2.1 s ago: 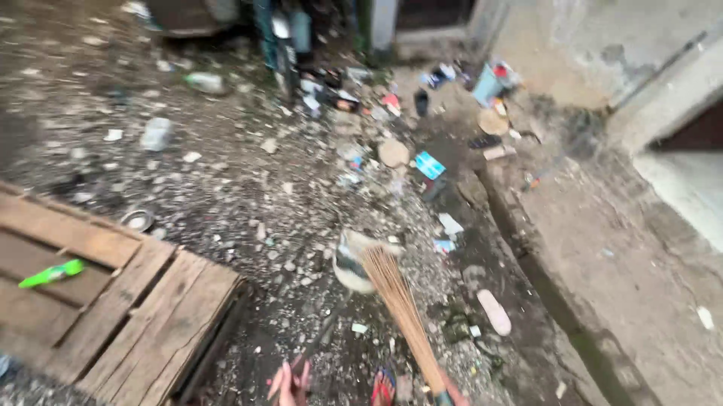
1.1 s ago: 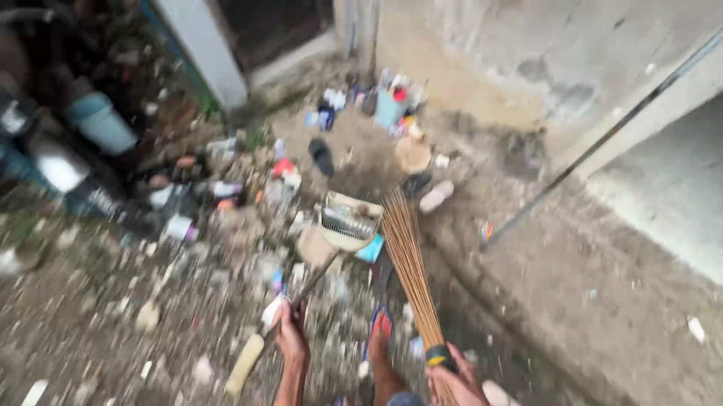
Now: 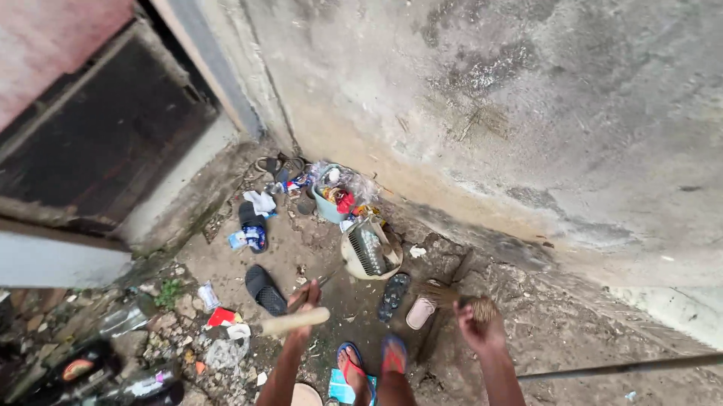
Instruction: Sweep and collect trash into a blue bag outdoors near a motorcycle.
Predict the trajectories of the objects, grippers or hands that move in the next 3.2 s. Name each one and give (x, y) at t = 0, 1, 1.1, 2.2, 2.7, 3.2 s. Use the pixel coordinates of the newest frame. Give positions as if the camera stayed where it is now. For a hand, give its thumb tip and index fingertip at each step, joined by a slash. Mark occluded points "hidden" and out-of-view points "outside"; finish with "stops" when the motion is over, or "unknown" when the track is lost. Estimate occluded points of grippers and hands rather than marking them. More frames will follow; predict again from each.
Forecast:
stick broom: (458, 302) (442, 228) (442, 234) (436, 229) hidden hidden
long-handled beige dustpan: (369, 250) (375, 236) (375, 245) (365, 242) (365, 242) hidden
left hand: (314, 282)/(319, 297) (355, 208)/(357, 213) (358, 206)/(362, 205) (351, 290)/(337, 278) (239, 390)/(235, 383) outside
right hand: (483, 297)/(465, 296) (474, 217)/(464, 214) (468, 221)/(461, 220) unknown

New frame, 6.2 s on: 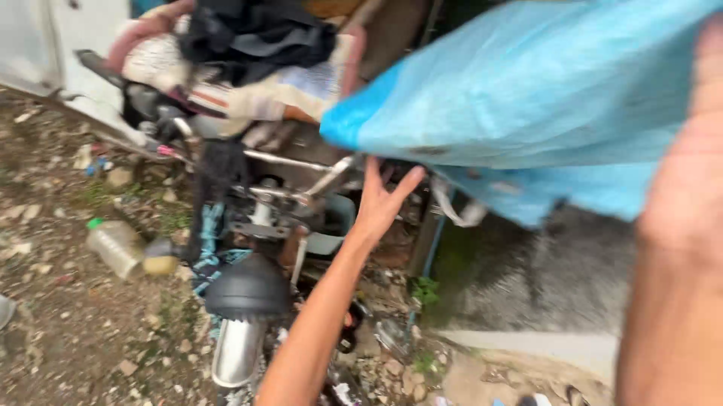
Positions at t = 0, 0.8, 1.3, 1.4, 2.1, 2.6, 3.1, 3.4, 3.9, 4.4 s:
large blue woven sack: (542, 96) outside outside outside outside outside outside outside outside outside
left hand: (417, 174)/(379, 136) outside outside outside outside outside outside outside outside outside
right hand: (722, 79)/(704, 51) outside outside outside outside outside outside outside outside outside

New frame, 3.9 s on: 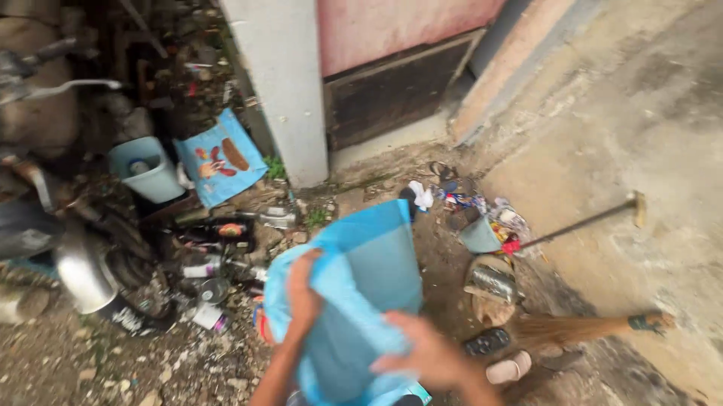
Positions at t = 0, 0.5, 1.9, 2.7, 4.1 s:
large blue woven sack: (345, 304) (311, 255) (336, 314) (337, 288) (369, 278)
left hand: (316, 279)/(321, 254) (240, 282)/(230, 269) (218, 322)/(221, 302) (214, 300)/(210, 284) (296, 239)/(325, 220)
right hand: (385, 363)/(384, 321) (334, 373)/(308, 335) (421, 257)/(414, 261) (441, 260)/(431, 248) (449, 305)/(455, 282)

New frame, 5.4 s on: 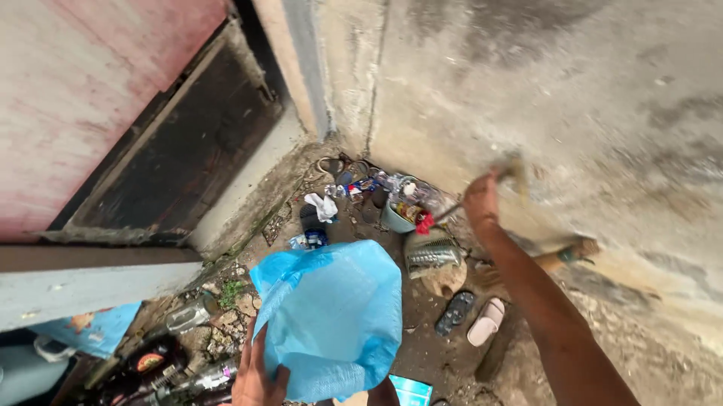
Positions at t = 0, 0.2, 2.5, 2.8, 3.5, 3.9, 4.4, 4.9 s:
long-handled beige dustpan: (434, 255) (432, 253) hidden hidden (541, 291) (569, 352) (596, 340) (595, 331)
large blue woven sack: (330, 318) (329, 315) (369, 334) (330, 319) (327, 326) (369, 324) (424, 322) (484, 336)
left hand: (283, 366)/(261, 315) (279, 365)/(264, 317) (385, 307)/(360, 250) (372, 322)/(351, 262) (338, 358)/(315, 290) (369, 354)/(354, 288) (378, 367)/(372, 304) (455, 383)/(442, 327)
right hand: (481, 202)/(479, 180) (492, 207)/(490, 191) unknown

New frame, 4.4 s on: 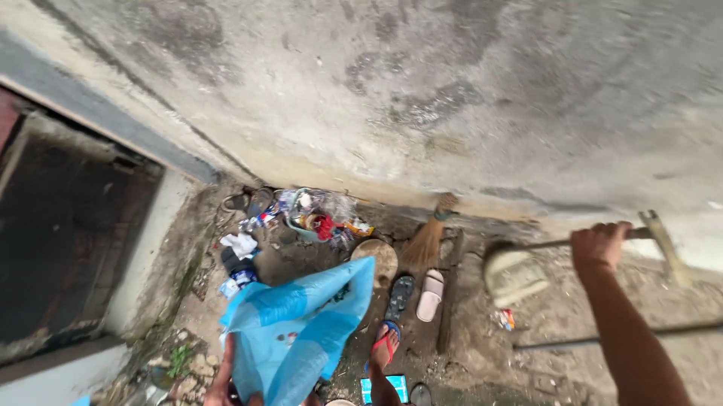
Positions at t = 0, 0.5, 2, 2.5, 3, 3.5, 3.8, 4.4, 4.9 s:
large blue woven sack: (296, 329) (335, 324) (337, 307) (313, 292) (303, 295) (297, 286) (295, 286) (277, 281) (224, 301)
left hand: (252, 390)/(229, 333) (314, 381)/(280, 334) (251, 322)/(251, 317) (260, 295)/(255, 294) (211, 327)/(219, 293) (245, 293)/(266, 263) (213, 298)/(228, 256) (214, 301)/(199, 274) (134, 343)/(144, 305)
right hand: (588, 254)/(591, 245) (438, 309)/(440, 292) (432, 262)/(428, 267) (396, 310)/(380, 275) (363, 296)/(379, 257) (363, 307)/(359, 249) (364, 297)/(353, 260) (324, 280)/(318, 270) (313, 294)/(296, 253)

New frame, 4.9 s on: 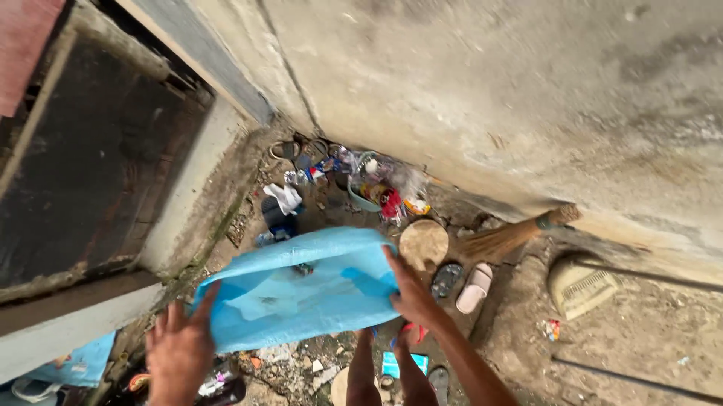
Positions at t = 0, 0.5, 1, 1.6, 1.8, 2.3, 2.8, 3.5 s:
large blue woven sack: (303, 289) (276, 258) (266, 240) (272, 272) (278, 279) (345, 294) (399, 285) (389, 271)
small pale blue bin full of trash: (373, 187) (373, 187) (373, 187) (383, 196) (394, 218) (477, 292) (547, 307) (518, 299)
left hand: (202, 323)/(215, 281) (236, 293)/(211, 262) (238, 263)/(172, 252) (230, 322)/(174, 289) (227, 338)/(174, 305) (275, 314)/(263, 264) (397, 311)/(407, 233) (430, 326)/(429, 238)
right hand: (397, 294)/(387, 245) (369, 256)/(366, 239) (373, 215)/(365, 214) (389, 218)/(388, 214) (397, 246)/(403, 237) (492, 315)/(501, 309) (555, 352)/(575, 332) (451, 337)/(466, 331)

